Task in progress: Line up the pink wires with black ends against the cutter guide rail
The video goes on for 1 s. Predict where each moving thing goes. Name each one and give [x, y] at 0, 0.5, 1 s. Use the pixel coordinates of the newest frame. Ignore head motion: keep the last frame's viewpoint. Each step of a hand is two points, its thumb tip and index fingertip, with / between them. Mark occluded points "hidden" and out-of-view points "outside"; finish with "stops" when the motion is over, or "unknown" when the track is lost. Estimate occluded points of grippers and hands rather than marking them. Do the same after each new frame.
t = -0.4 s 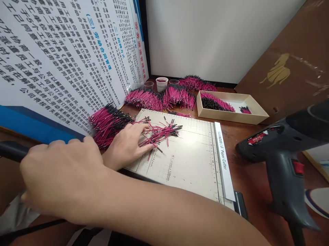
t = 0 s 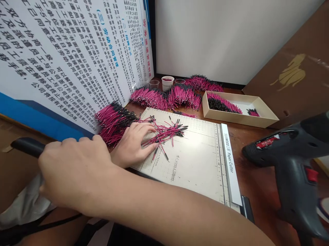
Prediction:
black paper cutter handle: [59, 157] [64, 176] [90, 165]
right hand: [27, 177]/[52, 159] [48, 183]/[57, 178] [84, 160]/[89, 160]

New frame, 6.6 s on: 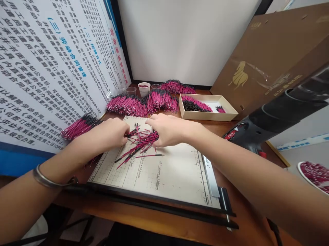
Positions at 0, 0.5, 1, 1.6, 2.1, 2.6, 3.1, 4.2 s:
bundle of pink wires with black ends: [143, 141] [148, 142] [154, 144] [156, 144] stops
small tuft of pink wires with black ends: [132, 132] [126, 122] [118, 123] hidden hidden hidden hidden hidden
left hand: [124, 137]/[121, 141] [117, 127]/[117, 131] [116, 130]/[116, 131] [124, 123]/[124, 123] [120, 120]/[118, 123] [111, 104]/[108, 105] unknown
right hand: [155, 143]/[150, 129] [167, 142]/[160, 140] [177, 143]/[171, 143] [177, 144]/[169, 141] [176, 144]/[166, 134] stops

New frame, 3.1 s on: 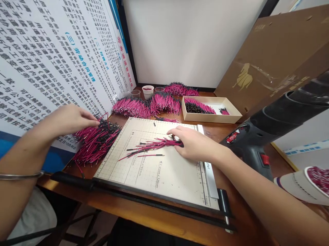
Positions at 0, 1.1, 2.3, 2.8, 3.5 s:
right hand: [176, 144]/[168, 137] [177, 146]/[168, 137] [180, 149]/[172, 136] stops

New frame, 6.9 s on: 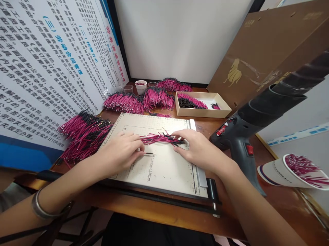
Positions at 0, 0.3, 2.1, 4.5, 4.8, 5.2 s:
single pink wire with black end: [143, 153] [119, 134] hidden hidden hidden hidden
left hand: [142, 149]/[139, 153] [119, 131]/[116, 137] unknown

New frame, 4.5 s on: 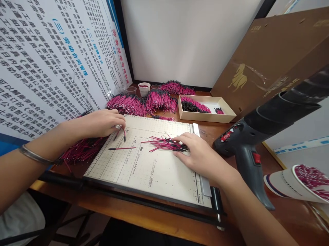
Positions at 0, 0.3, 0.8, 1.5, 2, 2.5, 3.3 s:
single pink wire with black end: [122, 148] [122, 148] [122, 148] [120, 145] [116, 140] hidden hidden
right hand: [175, 151]/[171, 141] [175, 151]/[171, 141] [175, 151]/[171, 142] [174, 151]/[171, 141] [175, 151]/[171, 141] [176, 151]/[172, 141] [176, 152]/[173, 148]

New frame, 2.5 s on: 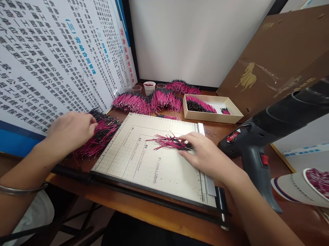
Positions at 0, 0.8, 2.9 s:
bundle of pink wires with black ends: [172, 143] [174, 146] [180, 157]
left hand: [98, 120]/[94, 124] [162, 144]/[164, 142] unknown
right hand: [180, 150]/[176, 140] [180, 151]/[177, 147] [183, 159]/[178, 151]

